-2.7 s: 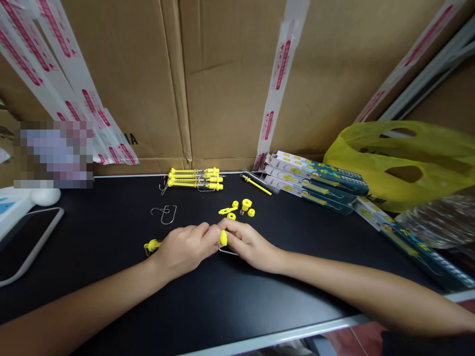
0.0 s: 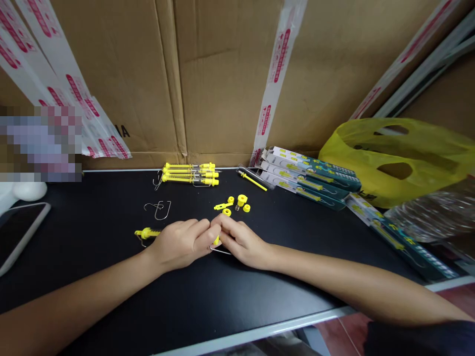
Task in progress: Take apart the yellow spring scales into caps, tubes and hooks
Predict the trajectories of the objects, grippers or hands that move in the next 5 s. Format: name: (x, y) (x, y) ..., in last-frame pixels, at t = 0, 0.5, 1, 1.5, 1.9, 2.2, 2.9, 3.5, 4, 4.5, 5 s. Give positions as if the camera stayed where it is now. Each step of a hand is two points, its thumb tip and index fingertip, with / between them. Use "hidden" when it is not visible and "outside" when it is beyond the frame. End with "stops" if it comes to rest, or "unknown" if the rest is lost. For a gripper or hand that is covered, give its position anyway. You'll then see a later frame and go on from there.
yellow spring scale body with hook: (175, 236) (174, 239) (170, 240) (178, 230) (177, 234) (173, 235) (179, 238) (177, 239) (177, 239) (177, 241) (183, 250)
metal wire handle loop: (220, 249) (224, 242) (221, 244) (222, 243) (222, 231) (217, 230) (221, 234) (220, 237) (219, 238) (225, 252) (229, 258)
yellow end cap: (216, 240) (219, 233) (214, 238) (214, 238) (215, 231) (213, 224) (219, 225) (217, 227) (217, 229) (215, 234) (222, 242)
left hand: (212, 239)/(217, 228) (214, 233)/(221, 216) (208, 237)/(218, 221) (206, 240)/(213, 228) (209, 234)/(209, 227) (209, 230)/(206, 220) (211, 231)/(210, 223) (210, 232)/(210, 224) (209, 233)/(209, 228) (212, 237)/(205, 236) (220, 245)/(206, 247)
right hand: (216, 235)/(215, 239) (216, 228)/(214, 230) (217, 232)/(213, 229) (219, 227)/(218, 232) (226, 228)/(223, 221) (221, 234)/(218, 237) (223, 238)/(225, 244) (221, 242)/(227, 251) (221, 243)/(228, 250) (220, 240)/(214, 232) (224, 242)/(220, 238)

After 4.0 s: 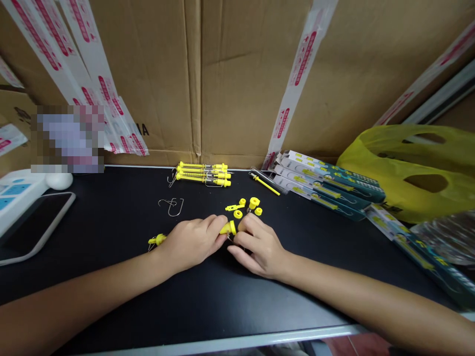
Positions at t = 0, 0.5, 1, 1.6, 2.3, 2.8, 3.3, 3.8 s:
yellow spring scale body with hook: (190, 235) (190, 237) (196, 246) (193, 239) (194, 240) (194, 238) (185, 233) (184, 232)
metal wire handle loop: (232, 238) (238, 252) (241, 259) (240, 247) (240, 247) (239, 245) (236, 244) (220, 208)
yellow end cap: (229, 228) (228, 234) (235, 242) (230, 233) (236, 235) (234, 230) (225, 226) (223, 233)
left hand: (221, 232)/(221, 227) (224, 237)/(217, 235) (233, 245)/(219, 246) (228, 238)/(217, 237) (224, 238)/(235, 224) (226, 233)/(235, 220) (220, 232)/(222, 221) (220, 237)/(218, 231)
right hand: (233, 243)/(239, 250) (233, 240)/(227, 231) (237, 242)/(232, 238) (233, 227)/(232, 232) (231, 227)/(231, 233) (231, 227)/(228, 231) (225, 230)/(229, 234) (220, 202)/(218, 206)

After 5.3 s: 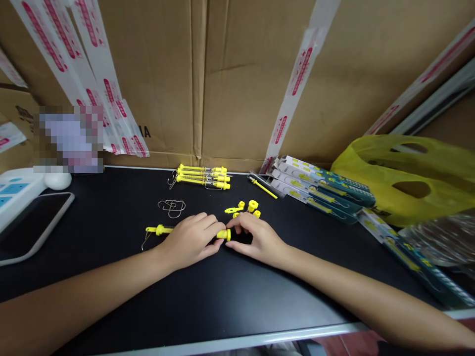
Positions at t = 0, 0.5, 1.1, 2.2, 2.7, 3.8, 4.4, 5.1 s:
yellow spring scale body with hook: (186, 232) (187, 232) (181, 230) (198, 232) (199, 231) (204, 231) (198, 232) (200, 229)
yellow end cap: (224, 234) (228, 233) (266, 201) (261, 207) stops
clear plastic tube: (166, 230) (167, 231) (194, 231) (217, 233) (215, 231) (218, 231) (213, 230) (216, 228)
flat yellow slotted stem: hidden hidden hidden (227, 233) (229, 231) (236, 231) (236, 227) (237, 225)
left hand: (219, 238)/(224, 233) (219, 237)/(224, 231) (216, 234)/(221, 227) (214, 236)/(218, 228) (199, 203)/(210, 212) (213, 238)/(216, 228) (204, 207)/(214, 220) (209, 233)/(214, 227)
right hand: (228, 245)/(229, 231) (234, 240)/(234, 231) (267, 204)/(267, 199) (239, 242)/(238, 231) (239, 237)/(237, 230) (240, 238)/(240, 225) (243, 230)/(246, 228) (252, 224)/(254, 223)

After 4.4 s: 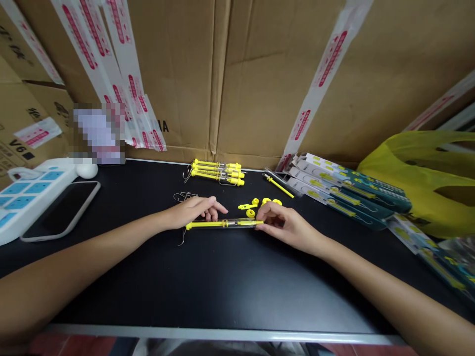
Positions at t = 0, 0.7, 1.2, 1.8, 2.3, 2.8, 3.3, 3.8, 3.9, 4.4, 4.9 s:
clear plastic tube: (226, 223) (230, 222) (228, 224) (231, 228) (241, 217) (247, 209) (253, 208) (272, 232) (271, 224) (304, 190) (277, 182)
flat yellow slotted stem: (249, 222) (251, 220) (247, 226) (249, 230) (254, 216) (250, 210) (250, 210) (258, 231) (258, 224) (254, 213) (240, 232)
left hand: (219, 200)/(228, 214) (223, 226)/(227, 221) (225, 229)/(227, 222) (224, 233)/(231, 226) (222, 225)/(226, 221) (223, 218)/(228, 214) (225, 221)/(230, 215) (232, 235)/(237, 227) (231, 231)/(237, 219) (229, 225)/(232, 218) (228, 228)/(233, 222)
right hand: (257, 226)/(260, 223) (267, 221)/(268, 220) (268, 214)/(265, 213) (260, 232)/(254, 218) (264, 224)/(258, 217) (270, 210)/(264, 207) (267, 213)/(265, 205) (247, 241)/(238, 224) (248, 234)/(240, 218) (287, 195)/(274, 199) (280, 192)/(286, 189)

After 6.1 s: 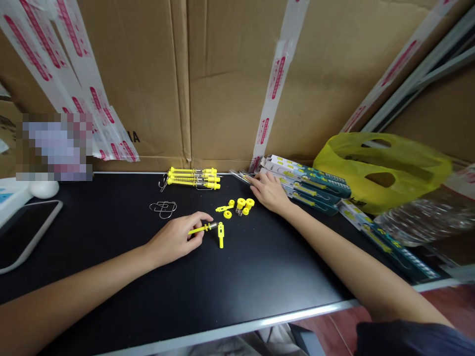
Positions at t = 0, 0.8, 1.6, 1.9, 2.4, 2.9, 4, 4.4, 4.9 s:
yellow spring scale body with hook: (195, 230) (196, 234) (193, 240) (193, 240) (194, 243) (189, 239) (190, 241) (189, 238) (188, 237)
flat yellow slotted stem: (221, 234) (225, 223) (219, 233) (218, 233) (218, 235) (223, 234) (216, 238) (220, 234) (219, 235)
left hand: (200, 234)/(212, 223) (205, 234)/(214, 224) (211, 237)/(215, 235) (210, 238)/(211, 237) (212, 242)/(211, 239) (209, 236)/(206, 239) (211, 239)/(211, 242) (209, 236)/(207, 239) (210, 235)/(207, 240)
right hand: (252, 186)/(248, 177) (222, 228)/(219, 229) (220, 235)/(220, 235) (219, 235)/(221, 239) (221, 234)/(225, 248) (220, 239)/(218, 234) (219, 237)/(221, 246) (218, 240)/(221, 237) (218, 240)/(223, 241)

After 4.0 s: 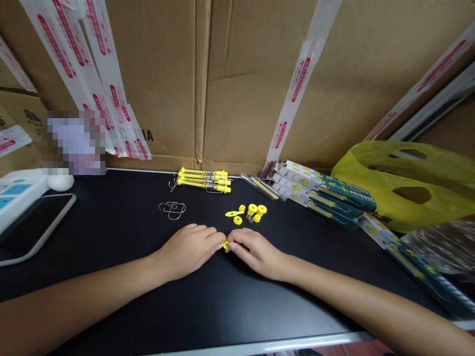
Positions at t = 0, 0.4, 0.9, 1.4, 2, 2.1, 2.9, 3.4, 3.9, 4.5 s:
yellow spring scale body with hook: (199, 245) (197, 242) (196, 241) (198, 240) (198, 240) (199, 240) (198, 242) (213, 232) (221, 221) (223, 232)
flat yellow slotted stem: (227, 245) (231, 241) (230, 242) (229, 239) (241, 226) (239, 221) (235, 212) stops
left hand: (221, 245)/(220, 248) (219, 242)/(216, 244) (219, 241)/(215, 245) (218, 241)/(213, 246) (217, 241)/(213, 245) (217, 241)/(216, 242) (210, 243)/(215, 239) (212, 220)/(218, 217) (205, 211)/(203, 215) (207, 224)/(214, 229)
right hand: (230, 245)/(230, 253) (228, 247)/(231, 244) (228, 247)/(232, 248) (231, 243)/(235, 250) (241, 227)/(242, 240) (242, 223)/(240, 229) (238, 215)/(235, 209) (229, 243)/(221, 227) (236, 233)/(232, 228) (237, 240)/(244, 232)

